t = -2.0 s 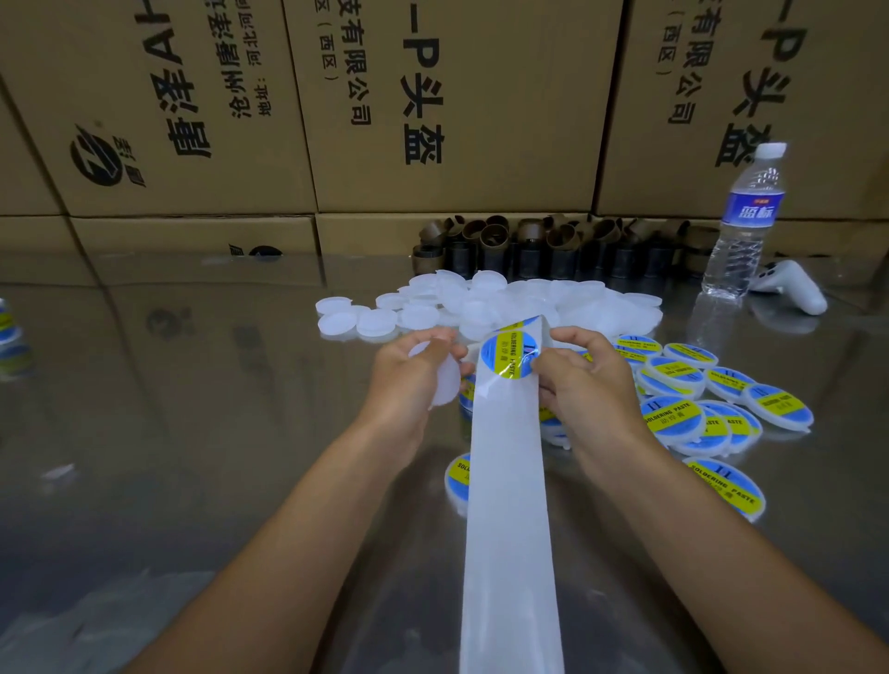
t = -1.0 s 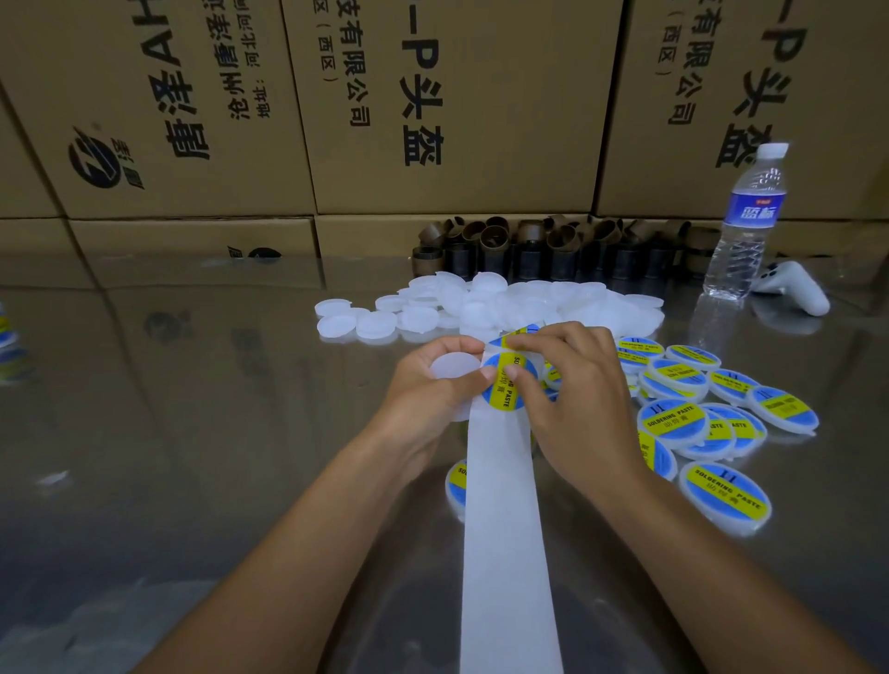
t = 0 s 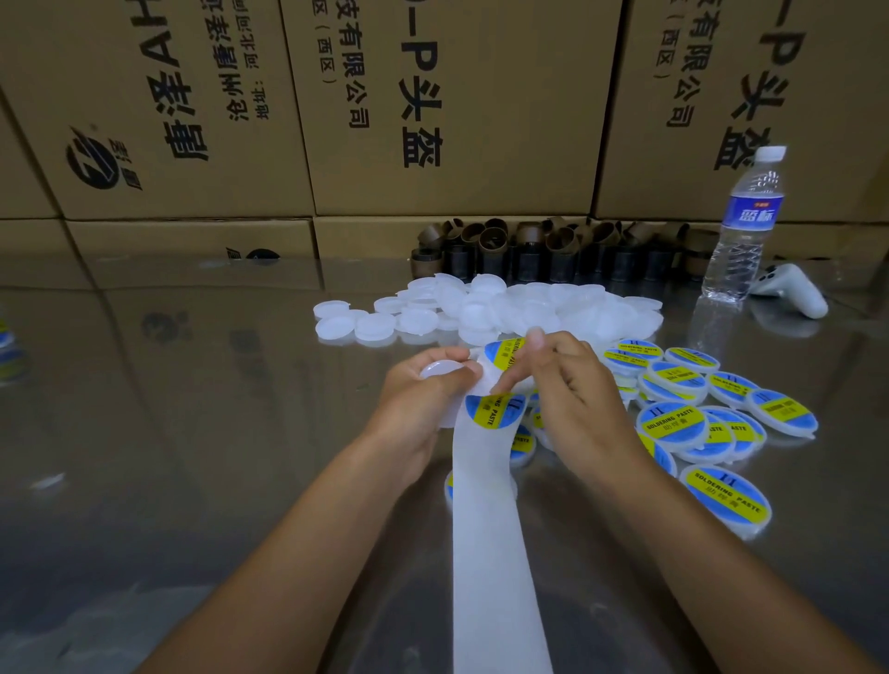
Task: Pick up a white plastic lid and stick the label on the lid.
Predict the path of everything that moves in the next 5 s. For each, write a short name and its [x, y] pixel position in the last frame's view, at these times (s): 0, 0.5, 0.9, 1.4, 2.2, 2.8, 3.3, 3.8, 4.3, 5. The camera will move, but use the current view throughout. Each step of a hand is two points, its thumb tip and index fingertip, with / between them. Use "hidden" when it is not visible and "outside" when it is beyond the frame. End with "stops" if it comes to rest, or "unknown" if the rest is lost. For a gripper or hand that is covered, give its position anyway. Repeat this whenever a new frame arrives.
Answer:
white plastic lid: [444, 385] [445, 391] [450, 367] [480, 385] [487, 390] [489, 390] [492, 389] [494, 390] [497, 392] [493, 369]
round blue and yellow label: [496, 407] [537, 393] [537, 301] [518, 342] [490, 394] [490, 392] [491, 391] [494, 390] [497, 394] [493, 369]
white label backing strip: [490, 511] [505, 509] [518, 513] stops
left hand: [479, 365]/[475, 355] [477, 364]/[465, 360] [436, 325]/[457, 322] [479, 336]/[517, 337] [484, 338]/[516, 359] [463, 320]/[516, 357] [456, 315]/[522, 346] [469, 317]/[515, 358] [510, 356]/[533, 358] [492, 331]/[513, 345]
right hand: [533, 327]/[493, 387] [558, 310]/[535, 379] [530, 336]/[541, 294] [528, 332]/[510, 316] [490, 379]/[461, 378] [492, 379]/[465, 375] [491, 376]/[467, 360] [485, 378]/[509, 282] [505, 355]/[507, 319] [505, 338]/[506, 351]

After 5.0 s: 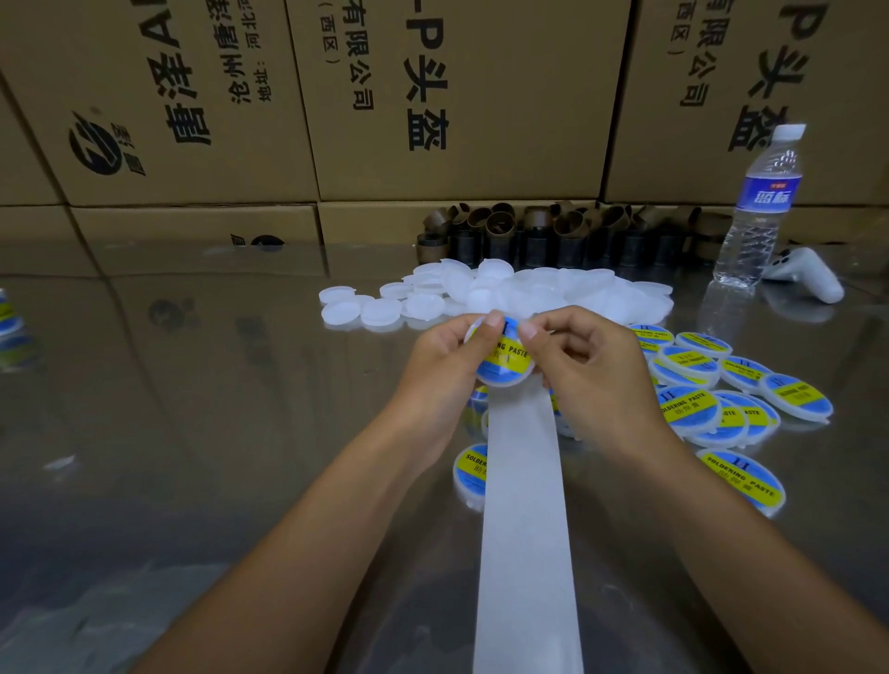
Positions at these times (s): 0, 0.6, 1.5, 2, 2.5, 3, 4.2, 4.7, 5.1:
white plastic lid: [503, 352] [511, 330] [567, 308] [602, 360] hidden hidden hidden hidden hidden
white plastic lid: [424, 306] [424, 306] [424, 306] [424, 306] [424, 306] [422, 302] [516, 314] [469, 333] [456, 352]
round blue and yellow label: [503, 352] [511, 330] [567, 308] [602, 359] hidden hidden hidden hidden hidden
round blue and yellow label: hidden hidden [513, 352] [513, 352] [513, 352] [513, 352] [513, 352] [513, 352] [528, 339]
left hand: [502, 313]/[523, 327] [504, 322]/[515, 331] [500, 335]/[498, 316] [444, 335]/[447, 321] [419, 323]/[422, 308] [439, 310]/[420, 291] [516, 306]/[501, 270] [472, 300]/[485, 292] [465, 328]/[476, 315]
right hand: [515, 320]/[516, 333] [511, 322]/[521, 316] [587, 296]/[576, 276] [628, 347]/[630, 340] [568, 333]/[568, 317] [571, 325]/[560, 321] [537, 305]/[545, 286] [538, 310]/[553, 312] [543, 326]/[556, 305]

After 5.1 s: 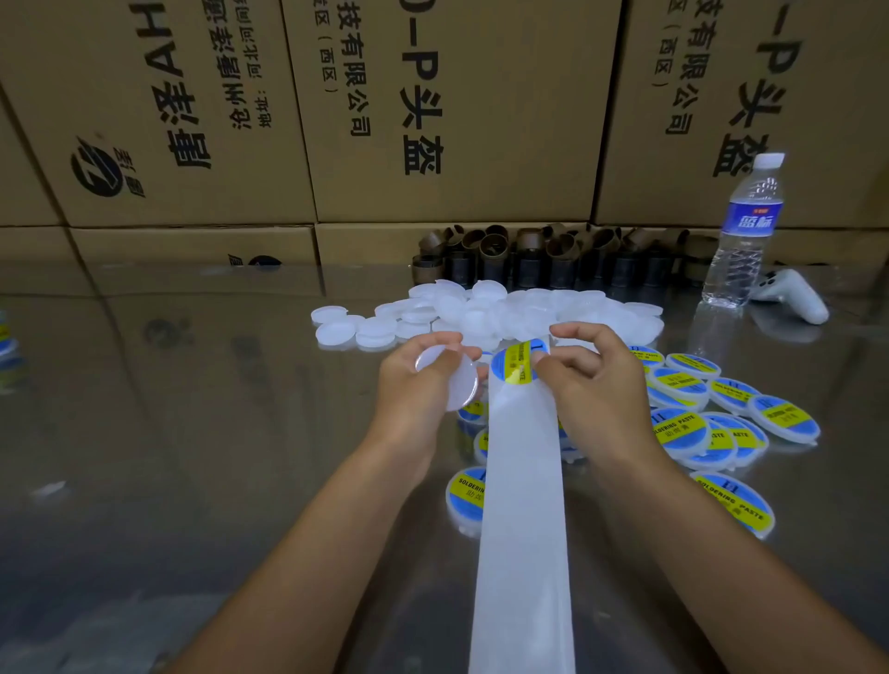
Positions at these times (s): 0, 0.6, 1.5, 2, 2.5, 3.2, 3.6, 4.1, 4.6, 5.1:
white plastic lid: [447, 378] [468, 385] [459, 398] [463, 398] [439, 369] [487, 390] [489, 392] [494, 393] [501, 391] [509, 390]
round blue and yellow label: [520, 363] [510, 378] [501, 389] [557, 361] [540, 311] [495, 393] [495, 395] [497, 395] [504, 391] [512, 388]
white label backing strip: [522, 511] [509, 514] [497, 516] [515, 511] [510, 537] stops
left hand: [458, 352]/[468, 339] [501, 356]/[514, 362] [487, 354]/[507, 364] [484, 351]/[501, 363] [424, 315]/[443, 333] [436, 308]/[507, 355] [442, 307]/[510, 358] [450, 306]/[514, 357] [484, 326]/[538, 357] [509, 413]/[541, 361]
right hand: [534, 350]/[546, 329] [517, 352]/[522, 329] [518, 375]/[499, 372] [571, 294]/[562, 341] [541, 341]/[548, 291] [488, 374]/[468, 374] [489, 378]/[469, 376] [490, 380]/[470, 376] [503, 371]/[477, 358] [498, 372]/[493, 300]

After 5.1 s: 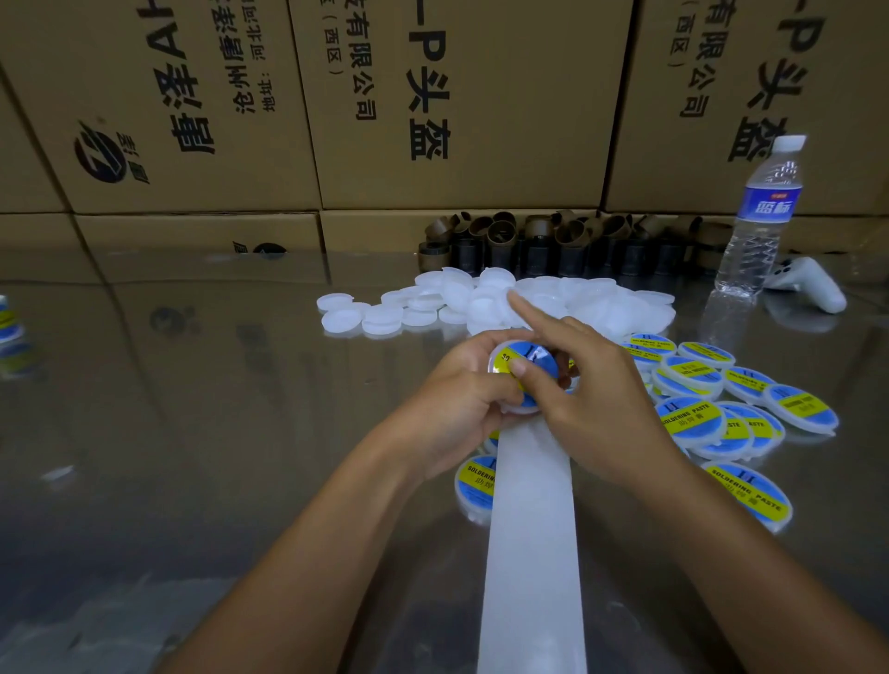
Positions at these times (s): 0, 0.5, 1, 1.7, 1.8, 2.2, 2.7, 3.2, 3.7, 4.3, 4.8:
white plastic lid: [522, 375] [523, 376] [527, 375] [521, 353] [523, 353] [516, 351] [523, 350] [523, 340] [528, 332] [558, 334] [598, 363]
round blue and yellow label: [522, 375] [523, 376] [527, 375] [521, 353] [523, 353] [516, 351] [523, 350] [523, 340] [528, 332] [558, 334] [598, 362]
left hand: [519, 400]/[553, 348] [520, 399]/[543, 341] [529, 375]/[559, 342] [518, 340]/[539, 311] [516, 334]/[541, 322] [511, 333]/[529, 338] [511, 331]/[537, 338] [524, 344]/[526, 330] [511, 350]/[525, 325] [469, 336]/[473, 313] [440, 334]/[444, 315]
right hand: [509, 359]/[505, 285] [509, 357]/[550, 265] [533, 340]/[528, 317] [526, 329]/[523, 340] [527, 329]/[525, 339] [514, 334]/[517, 333] [526, 335]/[522, 327] [539, 317]/[531, 319] [537, 323]/[537, 317] [575, 340]/[569, 320] [605, 363]/[631, 336]

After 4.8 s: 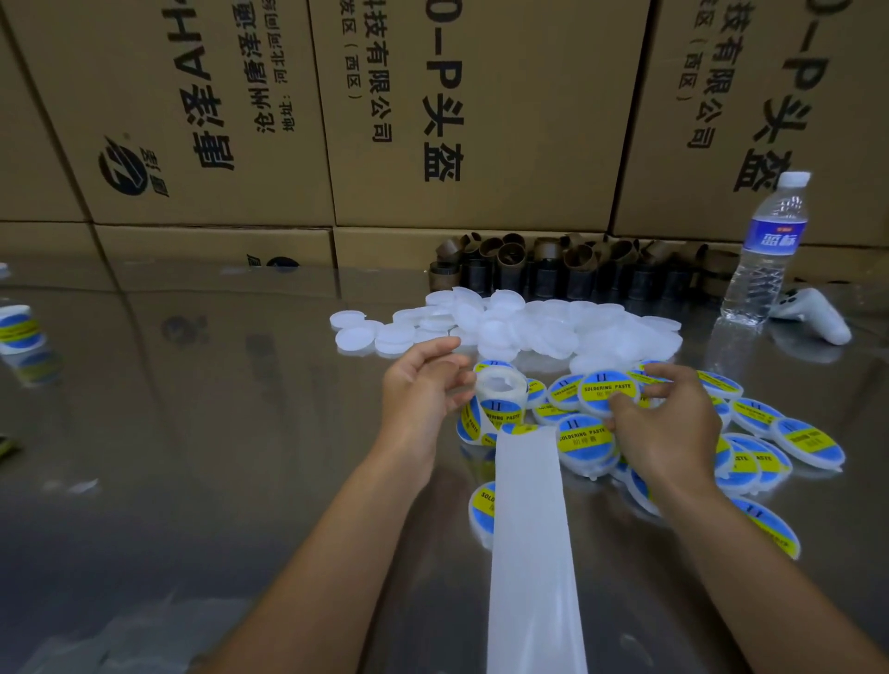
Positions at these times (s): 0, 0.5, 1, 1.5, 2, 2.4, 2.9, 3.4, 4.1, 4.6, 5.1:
white plastic lid: [608, 392] hidden hidden hidden hidden hidden hidden [624, 405] stops
white plastic lid: [394, 333] [390, 334] [387, 335] [445, 312] [514, 362] [518, 362] [469, 364] [455, 368] [454, 404] [466, 374] [449, 364]
round blue and yellow label: [608, 391] hidden hidden hidden hidden hidden hidden [624, 403] stops
round blue and yellow label: [518, 429] [518, 429] [518, 429] [518, 429] [518, 429] [518, 429] [518, 429] [526, 448] [512, 377] [522, 372] [500, 399]
white label backing strip: [532, 546] [532, 546] [532, 546] [532, 546] [532, 546] [532, 546] [532, 546] [536, 563] [577, 527] [559, 530] [543, 516]
left hand: [455, 360]/[461, 342] [401, 334]/[402, 321] [404, 334]/[399, 322] [461, 321]/[442, 282] [545, 378]/[500, 315] [499, 346]/[502, 323] [471, 334]/[478, 318] [459, 338]/[468, 324] [455, 334]/[473, 362] [512, 345]/[505, 371] [494, 335]/[498, 350]
right hand: [616, 392]/[640, 366] [583, 389]/[587, 355] [574, 397]/[573, 377] [579, 390]/[576, 372] [536, 366]/[528, 383] [543, 361]/[530, 374] [518, 380]/[515, 389] [484, 442]/[499, 428] [531, 387]/[509, 400] [485, 403]/[492, 401] [501, 393]/[477, 432]

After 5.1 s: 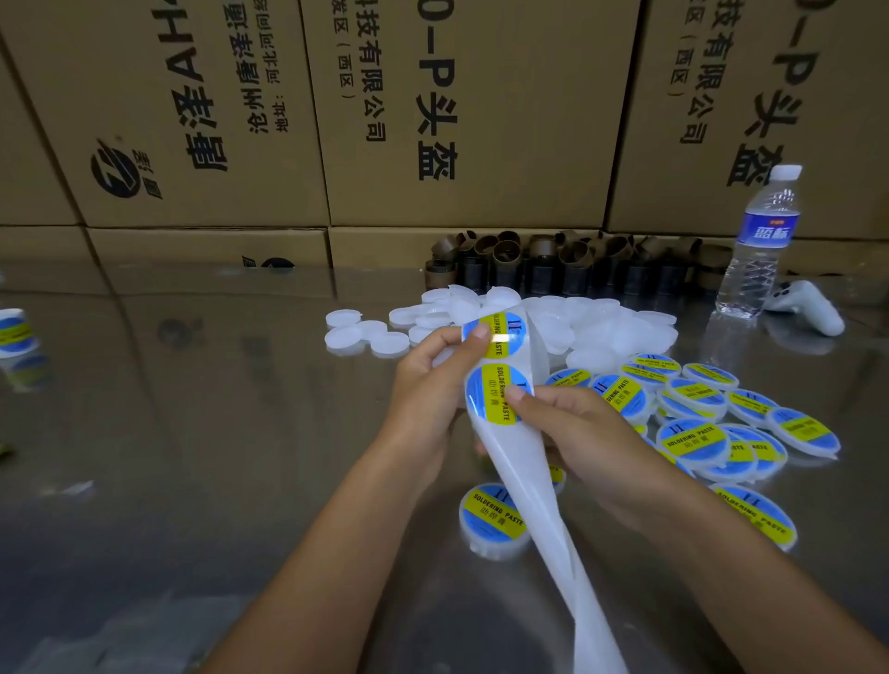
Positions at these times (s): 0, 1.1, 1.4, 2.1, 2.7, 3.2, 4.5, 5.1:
white plastic lid: [446, 359] hidden hidden [487, 427] [471, 401] [454, 382] [524, 410] [527, 412]
round blue and yellow label: [497, 393] hidden hidden [530, 410] [533, 431] [589, 325] [530, 418] [532, 419]
white label backing strip: [542, 511] hidden hidden [528, 535] [516, 542] [513, 536] [521, 567] [521, 567]

